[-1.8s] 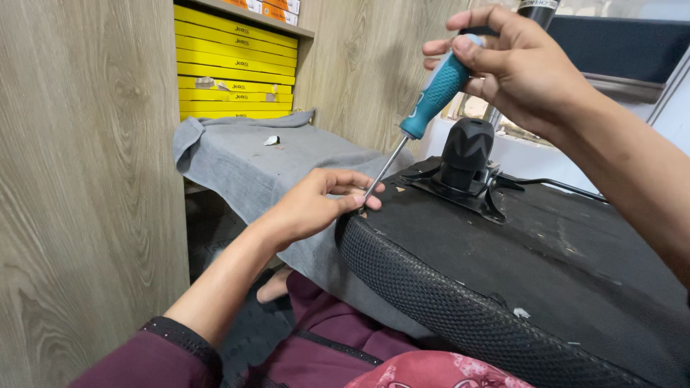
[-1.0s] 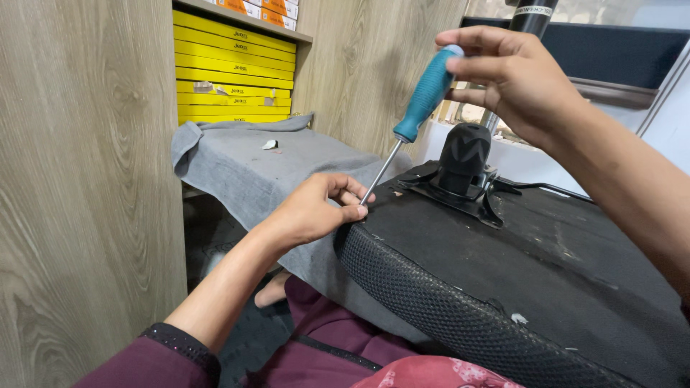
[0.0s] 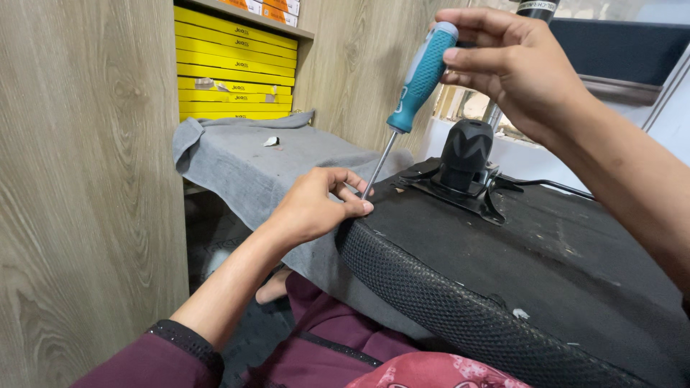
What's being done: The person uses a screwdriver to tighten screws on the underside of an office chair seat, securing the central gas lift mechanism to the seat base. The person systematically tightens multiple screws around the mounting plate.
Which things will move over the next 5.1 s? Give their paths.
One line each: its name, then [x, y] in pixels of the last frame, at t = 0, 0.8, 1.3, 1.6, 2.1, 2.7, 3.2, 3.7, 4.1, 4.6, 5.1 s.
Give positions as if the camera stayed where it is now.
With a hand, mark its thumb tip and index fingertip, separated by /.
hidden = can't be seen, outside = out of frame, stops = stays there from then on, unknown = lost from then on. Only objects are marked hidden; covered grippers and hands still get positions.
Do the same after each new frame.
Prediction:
left hand: [363, 211]/[362, 196] [367, 212]/[366, 199] [370, 211]/[373, 203] [369, 209]/[374, 199] [369, 212]/[371, 202] [362, 208]/[367, 206] [368, 211]/[353, 211] [358, 211]/[365, 201] [366, 214]/[357, 205] [369, 213]/[366, 204] [359, 198]/[374, 195]
right hand: [452, 55]/[437, 19] [458, 36]/[454, 32] [463, 38]/[448, 22] [464, 40]/[456, 22] [458, 34]/[440, 20] [458, 32]/[444, 19] [461, 42]/[455, 19] [460, 47]/[443, 19] [453, 45]/[456, 22] [452, 45]/[440, 12] [459, 43]/[443, 11]

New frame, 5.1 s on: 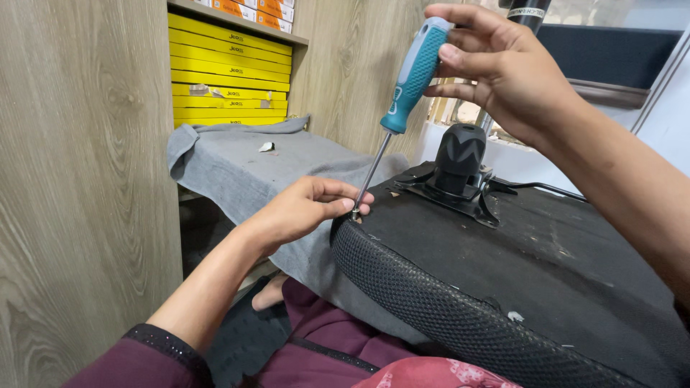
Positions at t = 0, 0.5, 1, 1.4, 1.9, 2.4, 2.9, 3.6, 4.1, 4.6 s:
left hand: [353, 204]/[368, 201] [358, 212]/[363, 207] [359, 213]/[366, 207] [363, 216]/[356, 208] [367, 217]/[356, 212] [359, 211]/[366, 206] [363, 220]/[348, 212] [369, 218]/[351, 212] [360, 215]/[363, 210] [354, 212]/[368, 206]
right hand: [447, 50]/[432, 19] [449, 41]/[441, 4] [453, 45]/[433, 18] [440, 52]/[440, 29] [455, 62]/[436, 35] [456, 62]/[442, 33] [447, 43]/[430, 15] [440, 40]/[427, 10] [439, 43]/[424, 9] [443, 45]/[425, 10]

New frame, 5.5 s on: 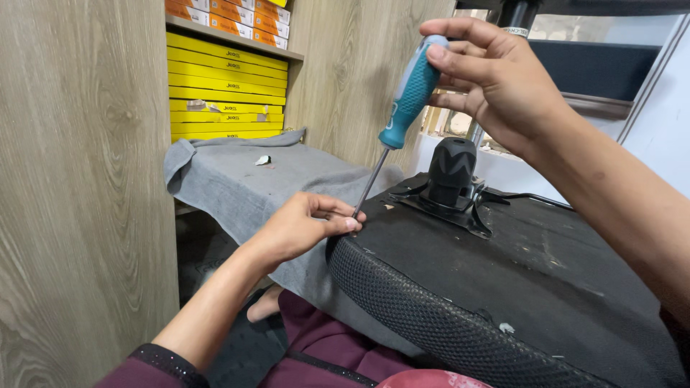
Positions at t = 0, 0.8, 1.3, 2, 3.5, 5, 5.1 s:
left hand: [352, 225]/[359, 220] [356, 222]/[361, 220] [360, 227]/[348, 223] [368, 224]/[350, 219] [364, 227]/[351, 225] stops

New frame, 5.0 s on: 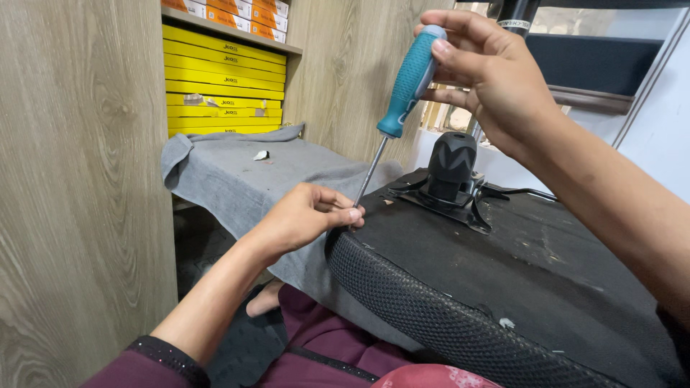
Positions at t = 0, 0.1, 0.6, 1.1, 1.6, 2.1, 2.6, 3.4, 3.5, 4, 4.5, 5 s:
teal and gray screwdriver: [398, 109] [398, 108] [397, 106] [396, 107] [394, 107] [393, 106] [407, 111] [393, 106] [396, 108] [397, 108] [398, 127] [398, 131]
left hand: [356, 215]/[358, 217] [359, 219]/[354, 217] [366, 220]/[349, 216] [352, 219]/[363, 216] [357, 224]/[346, 220] [354, 219]/[364, 213] [364, 224]/[354, 221] [358, 223]/[355, 220] [359, 224]/[353, 219] [351, 217]/[367, 211] [361, 219]/[359, 213] [354, 205]/[351, 198]
right hand: [438, 47]/[425, 23] [431, 47]/[423, 22] [431, 49]/[422, 16] [422, 54]/[417, 18] [424, 56]/[417, 19] [424, 55]/[420, 12] [420, 53]/[431, 28] [433, 55]/[417, 18] [426, 42]/[415, 20] [428, 46]/[423, 16] [419, 62]/[413, 35] [399, 113]/[408, 41]

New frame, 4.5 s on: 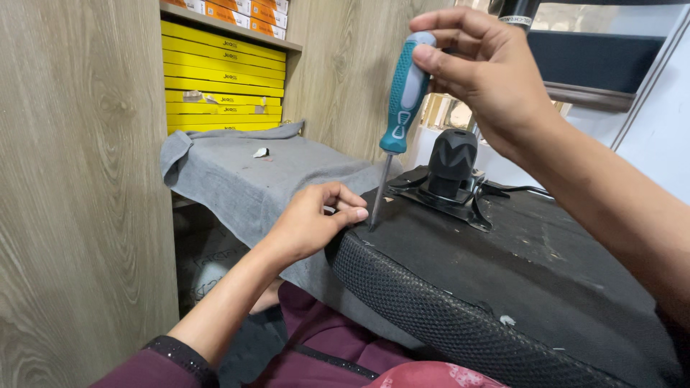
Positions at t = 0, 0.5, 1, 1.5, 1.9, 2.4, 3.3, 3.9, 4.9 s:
teal and gray screwdriver: [399, 123] [399, 126] [457, 136] [563, 178] [637, 213] outside outside outside [537, 204]
small metal screw: [350, 217] [348, 215] [374, 200] [492, 196] hidden hidden hidden hidden hidden
black gas lift mechanism with mounting plate: [451, 166] [451, 166] [451, 166] [451, 166] [451, 166] [451, 166] [451, 166] [451, 166] [496, 170]
left hand: [362, 216]/[360, 210] [354, 201]/[351, 194] [371, 184]/[389, 172] [480, 193]/[478, 168] [577, 213]/[567, 181] outside/[679, 201] outside/[680, 275] [688, 302]/[662, 279] [476, 128]/[450, 163]
right hand: [420, 56]/[415, 29] [401, 108]/[409, 35] [442, 127]/[445, 43] [518, 195]/[519, 175] [588, 228]/[583, 190] outside outside outside [523, 232]/[525, 220]

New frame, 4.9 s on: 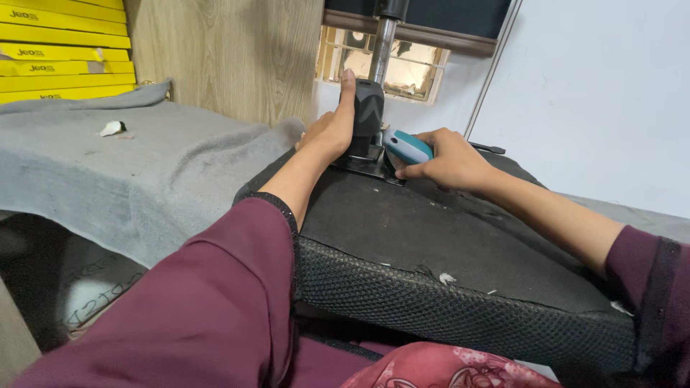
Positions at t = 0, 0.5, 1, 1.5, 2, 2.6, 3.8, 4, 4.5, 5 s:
teal and gray screwdriver: [413, 150] [419, 156] [436, 166] [461, 181] [494, 181] [499, 182] [520, 177] stops
black gas lift mechanism with mounting plate: [367, 119] [379, 126] [397, 129] [419, 139] [432, 140] [438, 142] [445, 144] stops
left hand: [349, 75]/[333, 118] [371, 85]/[347, 125] [393, 97]/[369, 138] [411, 106]/[384, 142] [424, 156]/[399, 130] [429, 168]/[403, 137] [415, 142]/[405, 141] [388, 129]/[394, 143] [387, 158]/[394, 159] [391, 156]/[392, 165]
right hand: [404, 179]/[405, 167] [421, 183]/[412, 145] [443, 195]/[436, 157] [466, 211]/[456, 170] [483, 213]/[478, 183] [490, 211]/[495, 205] [498, 208]/[510, 204] [494, 205]/[503, 201] [504, 203]/[514, 203] [505, 206]/[515, 205]

